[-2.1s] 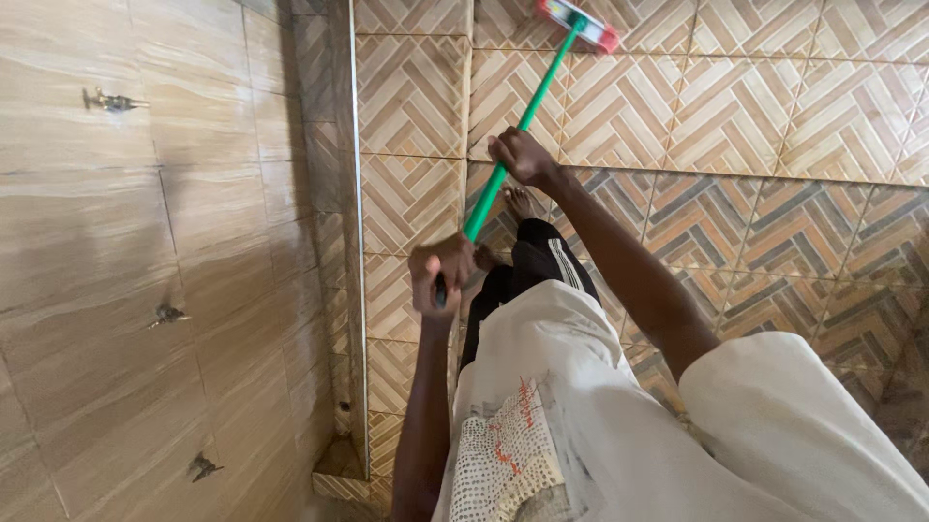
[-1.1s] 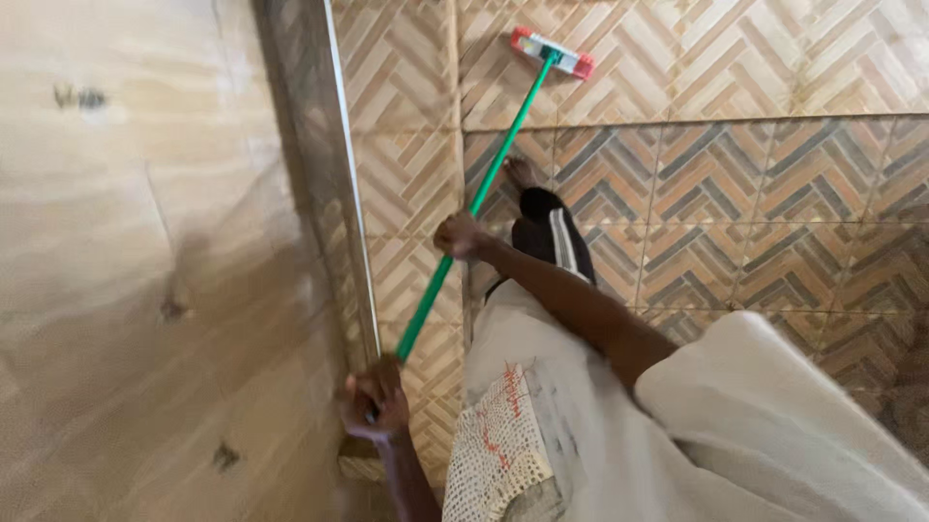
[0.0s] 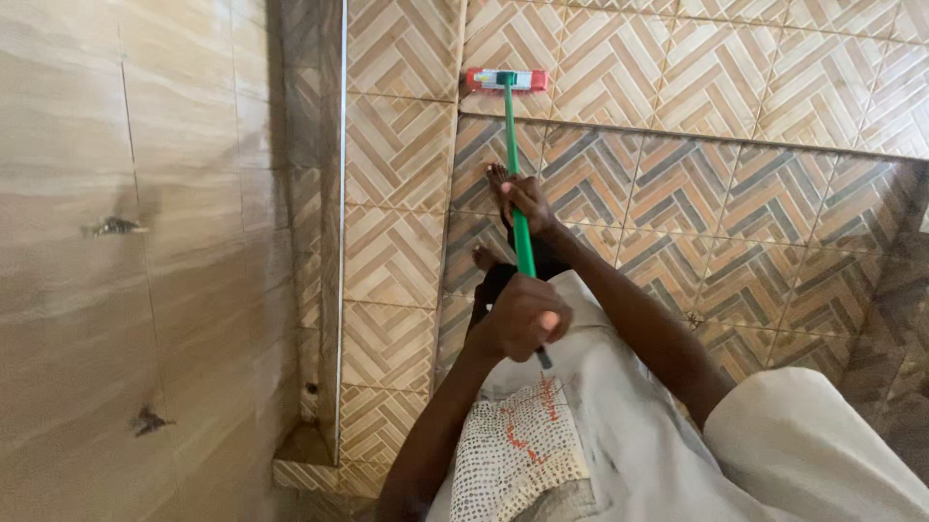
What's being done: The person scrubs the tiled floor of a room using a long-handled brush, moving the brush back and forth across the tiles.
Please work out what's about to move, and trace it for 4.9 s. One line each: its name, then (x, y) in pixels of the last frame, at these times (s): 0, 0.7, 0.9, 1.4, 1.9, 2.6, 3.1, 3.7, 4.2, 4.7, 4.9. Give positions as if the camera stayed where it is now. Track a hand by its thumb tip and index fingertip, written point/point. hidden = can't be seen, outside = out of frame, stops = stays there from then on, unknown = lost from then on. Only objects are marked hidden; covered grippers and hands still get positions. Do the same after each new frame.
green-handled scrub brush with red and white head: (512, 154) outside outside outside (484, 75) (502, 143) (521, 6) (493, 51) (494, 159) (513, 227) (526, 218)
left hand: (554, 320)/(542, 335) (548, 80)/(543, 128) (529, 32)/(532, 84) (454, 51)/(474, 63) (458, 173)/(453, 220) (545, 347)/(541, 360) (536, 154)/(537, 166) (468, 171)/(477, 188) (420, 296)/(435, 333) (467, 376)/(471, 402) (489, 401)/(490, 422)
right hand: (505, 186)/(502, 202) (507, 46)/(503, 48) (505, 5)/(500, 18) (464, 27)/(472, 28) (463, 158)/(469, 154) (484, 186)/(500, 202) (492, 54)/(509, 78) (463, 113)/(461, 112) (446, 203)/(468, 214) (462, 247)/(473, 252) (473, 246)/(478, 240)

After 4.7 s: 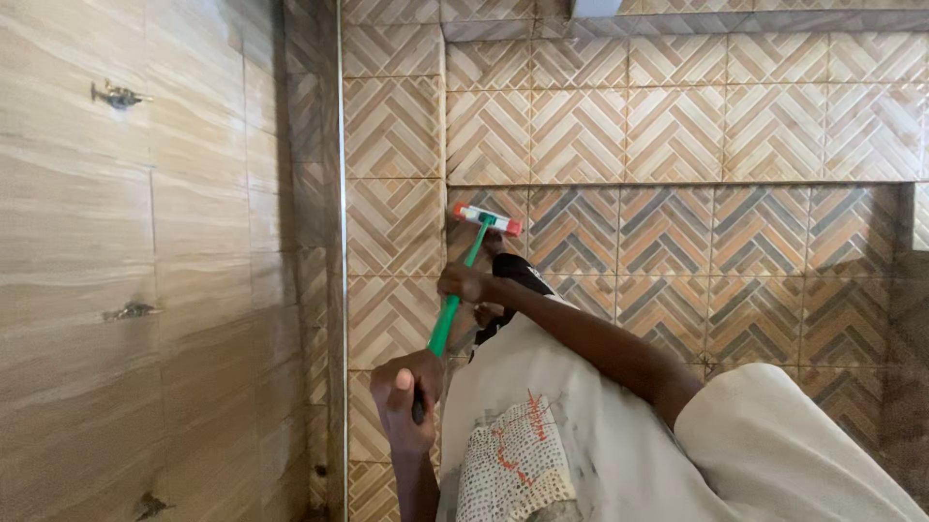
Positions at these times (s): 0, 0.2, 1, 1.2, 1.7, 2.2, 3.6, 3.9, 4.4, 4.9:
green-handled scrub brush with red and white head: (470, 258) (475, 246) (490, 115) (484, 89) (443, 58) (338, 24) outside outside outside outside
left hand: (402, 369)/(419, 404) (413, 383)/(431, 415) (401, 167)/(430, 216) (367, 126)/(400, 173) (273, 35)/(319, 88) outside outside outside outside outside
right hand: (440, 289)/(451, 294) (445, 284)/(451, 279) (467, 149)/(471, 175) (459, 138)/(468, 159) (441, 122)/(436, 141) (426, 110)/(415, 112) outside outside outside outside

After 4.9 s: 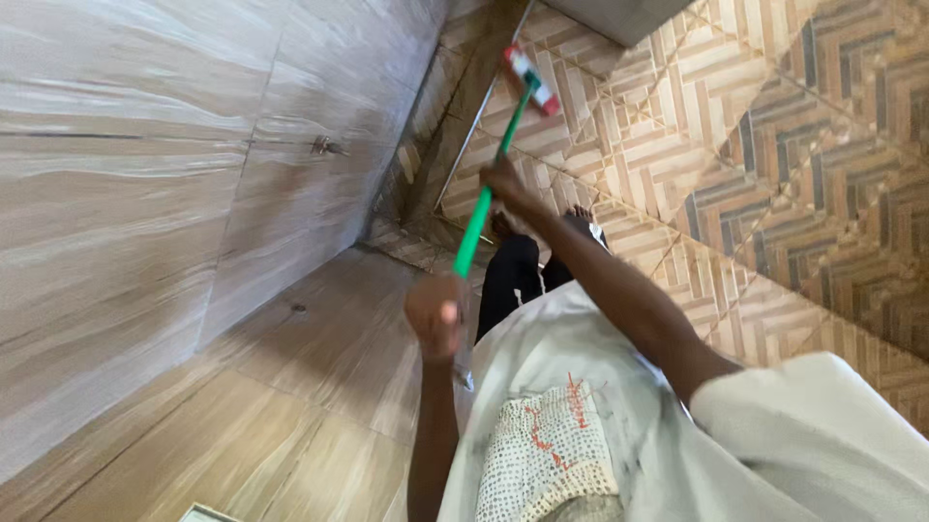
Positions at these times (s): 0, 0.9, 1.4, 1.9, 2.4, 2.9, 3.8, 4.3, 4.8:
green-handled scrub brush with red and white head: (504, 148) (500, 179) (467, 250) (572, 119) (617, 75) (594, 145) (554, 282) (510, 309) (499, 358)
left hand: (462, 289)/(453, 306) (423, 329)/(420, 340) (342, 449)/(356, 466) (532, 262)/(523, 286) (604, 203)/(601, 240) (568, 302)/(566, 330) (585, 509)/(580, 505) outside outside
right hand: (482, 175)/(491, 166) (459, 221)/(467, 229) (421, 299)/(438, 299) (524, 176)/(523, 170) (555, 141)/(555, 138) (547, 202)/(555, 196) (510, 292)/(530, 289) (500, 336)/(500, 332) (481, 373)/(484, 365)

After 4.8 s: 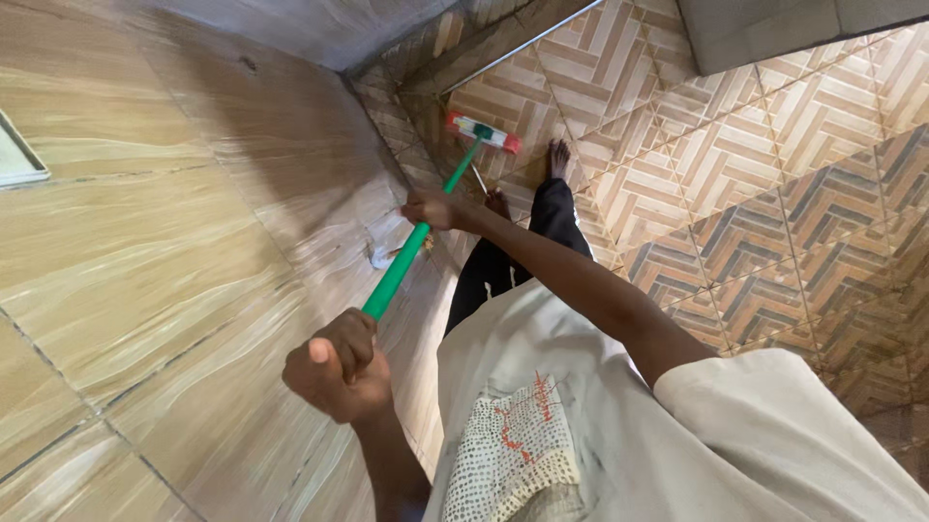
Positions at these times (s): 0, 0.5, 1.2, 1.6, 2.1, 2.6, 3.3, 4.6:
green-handled scrub brush with red and white head: (451, 184) (456, 165) (784, 19) outside (766, 103) (611, 141) (496, 15) (527, 176)
left hand: (324, 347)/(337, 379) (310, 283)/(330, 317) outside/(845, 16) outside outside (499, 53)/(491, 82) outside (477, 65)/(465, 86)
right hand: (408, 221)/(414, 219) (412, 197)/(422, 201) (624, 23)/(595, 70) (786, 9)/(726, 38) (689, 70)/(631, 72) (567, 63)/(566, 79) outside outside/(452, 25)

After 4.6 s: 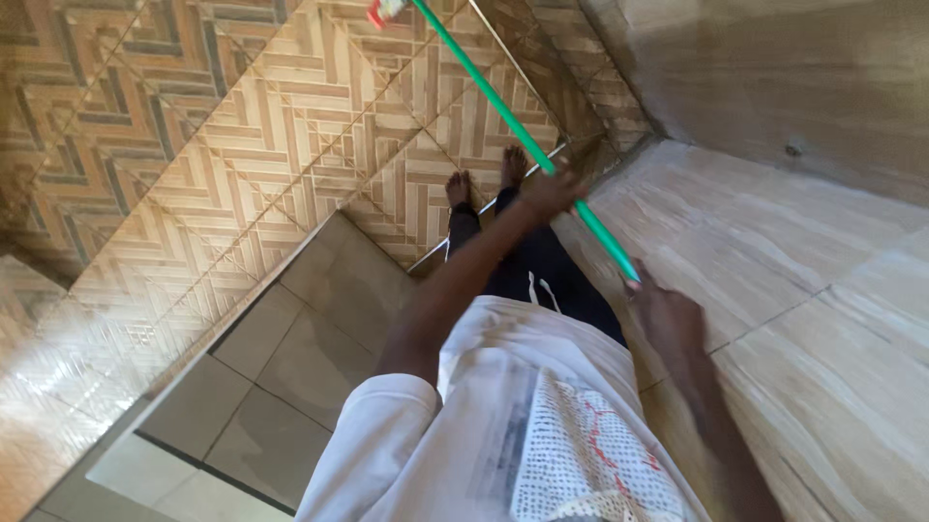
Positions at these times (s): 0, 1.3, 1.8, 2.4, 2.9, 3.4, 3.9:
green-handled scrub brush with red and white head: (511, 122) (507, 210) (446, 131) (516, 146) (527, 87) (458, 23) (436, 55)
left hand: (576, 212)/(584, 192) (589, 292)/(583, 283) (511, 190)/(514, 177) (578, 225)/(577, 213) (578, 162)/(579, 144) (529, 105)/(520, 90) (528, 93)/(514, 87)
right hand: (630, 290)/(635, 261) (634, 399)/(637, 361) (551, 295)/(556, 260) (642, 334)/(639, 296) (711, 255)/(699, 224) (623, 190)/(626, 195) (597, 242)/(601, 232)

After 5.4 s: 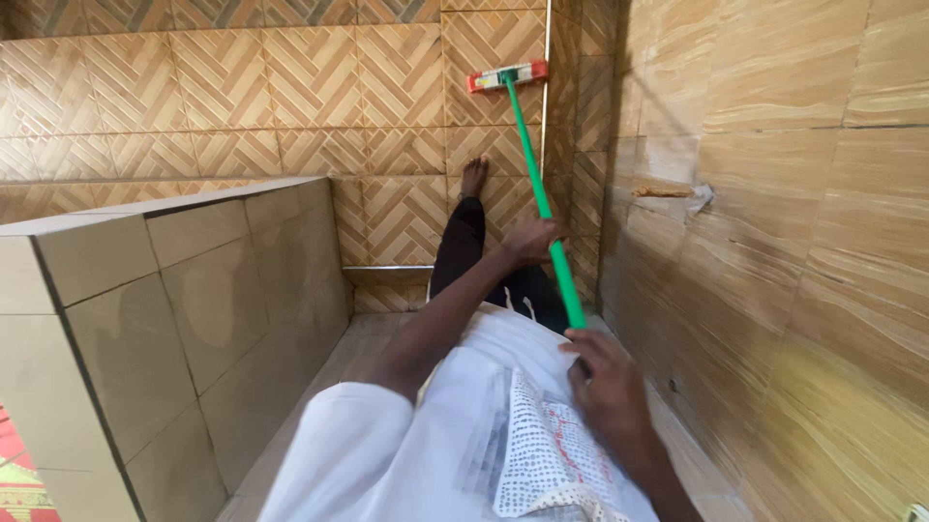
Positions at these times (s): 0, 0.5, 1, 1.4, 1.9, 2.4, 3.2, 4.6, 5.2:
green-handled scrub brush with red and white head: (539, 188) (548, 198) (534, 138) (503, 110) (492, 144) (479, 79) (460, 50) outside outside
left hand: (568, 247)/(557, 242) (567, 266)/(565, 254) (566, 192)/(548, 200) (530, 168)/(522, 179) (536, 198)/(519, 206) (522, 148)/(513, 145) (492, 134)/(479, 143) (517, 38)/(505, 36) (564, 65)/(549, 75)
right hand: (577, 365)/(568, 345) (581, 368)/(574, 336) (549, 290)/(545, 260) (504, 257)/(507, 230) (498, 316)/(509, 296) (469, 266)/(516, 270) (425, 227)/(454, 235) (460, 84)/(494, 100) (541, 107)/(570, 122)

